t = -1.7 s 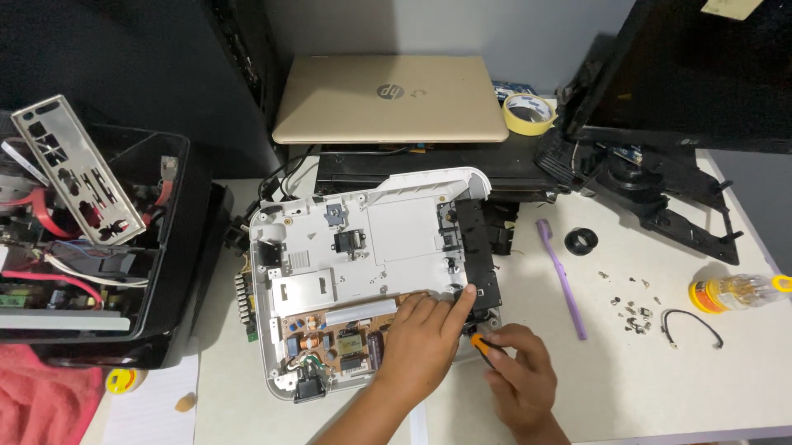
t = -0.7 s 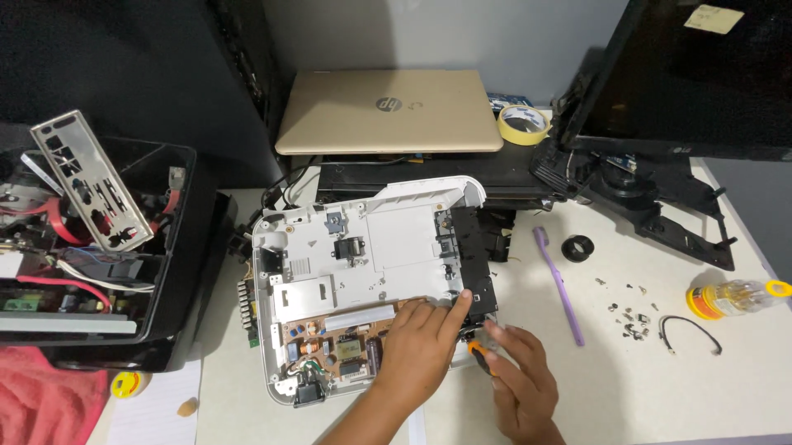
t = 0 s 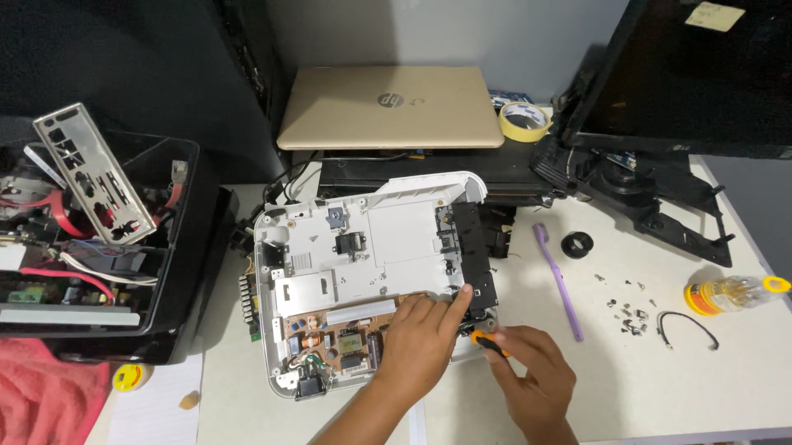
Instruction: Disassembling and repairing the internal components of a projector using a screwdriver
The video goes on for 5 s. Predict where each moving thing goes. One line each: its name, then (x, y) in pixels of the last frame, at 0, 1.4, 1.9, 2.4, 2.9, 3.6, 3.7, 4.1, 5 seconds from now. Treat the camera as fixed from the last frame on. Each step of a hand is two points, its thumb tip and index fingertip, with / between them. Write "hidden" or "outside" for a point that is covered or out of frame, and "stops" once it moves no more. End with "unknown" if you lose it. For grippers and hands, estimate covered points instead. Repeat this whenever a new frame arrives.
orange and black screwdriver: (486, 341) (481, 342) (483, 340) (482, 339) (491, 341) (591, 315) (590, 314) (669, 318) (705, 331)
left hand: (447, 315)/(467, 288) (452, 327)/(467, 285) (452, 327)/(467, 286) (451, 326)/(468, 286) (457, 330)/(464, 286) (463, 336)/(464, 291) (465, 334)/(463, 289) stops
right hand: (490, 350)/(496, 337) (480, 364)/(485, 345) (481, 355)/(493, 342) (469, 351)/(490, 338) (489, 352)/(505, 332) (606, 317)/(628, 299) (608, 317)/(627, 299) (691, 335)/(714, 325) (738, 331)/(742, 325)

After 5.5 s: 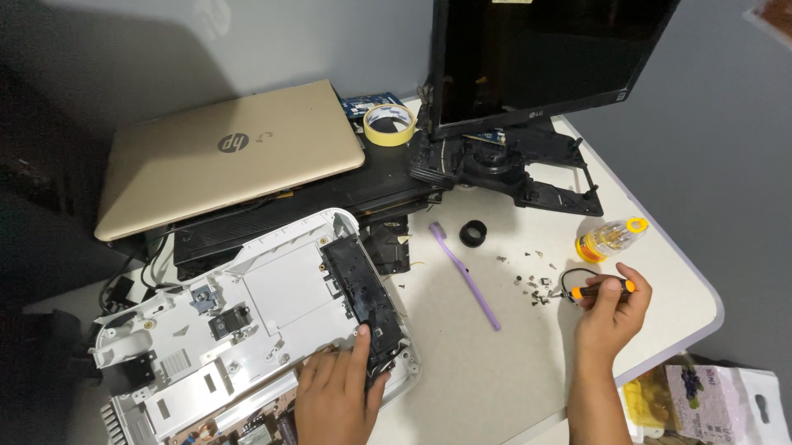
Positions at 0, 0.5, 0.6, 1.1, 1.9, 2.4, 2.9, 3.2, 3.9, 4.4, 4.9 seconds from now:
orange and black screwdriver: (595, 289) (594, 289) (596, 288) (598, 291) (599, 293) (528, 315) (483, 316) (513, 330) (529, 356) (430, 323) (434, 383)
opened white projector chassis: (261, 354) (261, 354) (261, 354) (261, 354) (261, 354) (267, 363) (288, 363) (298, 367) outside (316, 413) (327, 432)
small metal screw: hidden hidden hidden hidden (544, 291) (457, 322) (422, 332) (448, 347) (448, 365) (415, 384) (382, 403)
left hand: (388, 369)/(365, 329) (388, 369)/(364, 329) (388, 369)/(365, 329) (389, 370)/(365, 329) (388, 371)/(365, 327) (398, 377)/(343, 322) (390, 402)/(339, 343) (387, 419)/(348, 351) outside (372, 410)/(370, 421) outside/(386, 426)
right hand: (614, 279)/(619, 269) (615, 277)/(619, 268) (616, 278)/(621, 269) (625, 284)/(627, 273) (635, 297)/(637, 280) (570, 314)/(571, 288) (523, 309)/(518, 282) (553, 325)/(548, 298) (566, 371)/(576, 320) (469, 325)/(456, 287) (454, 384)/(445, 351)

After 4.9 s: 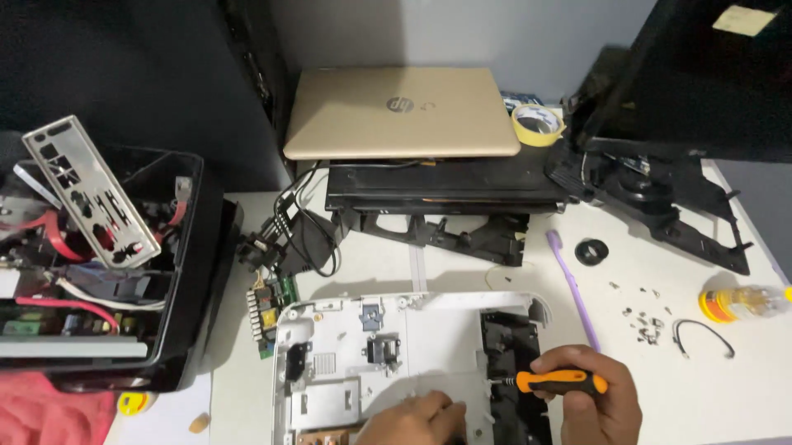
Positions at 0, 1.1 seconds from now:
orange and black screwdriver: (552, 381) (526, 410)
left hand: (460, 435)/(464, 406) (486, 418)/(492, 403)
right hand: (578, 388)/(569, 355) (523, 423)/(513, 383)

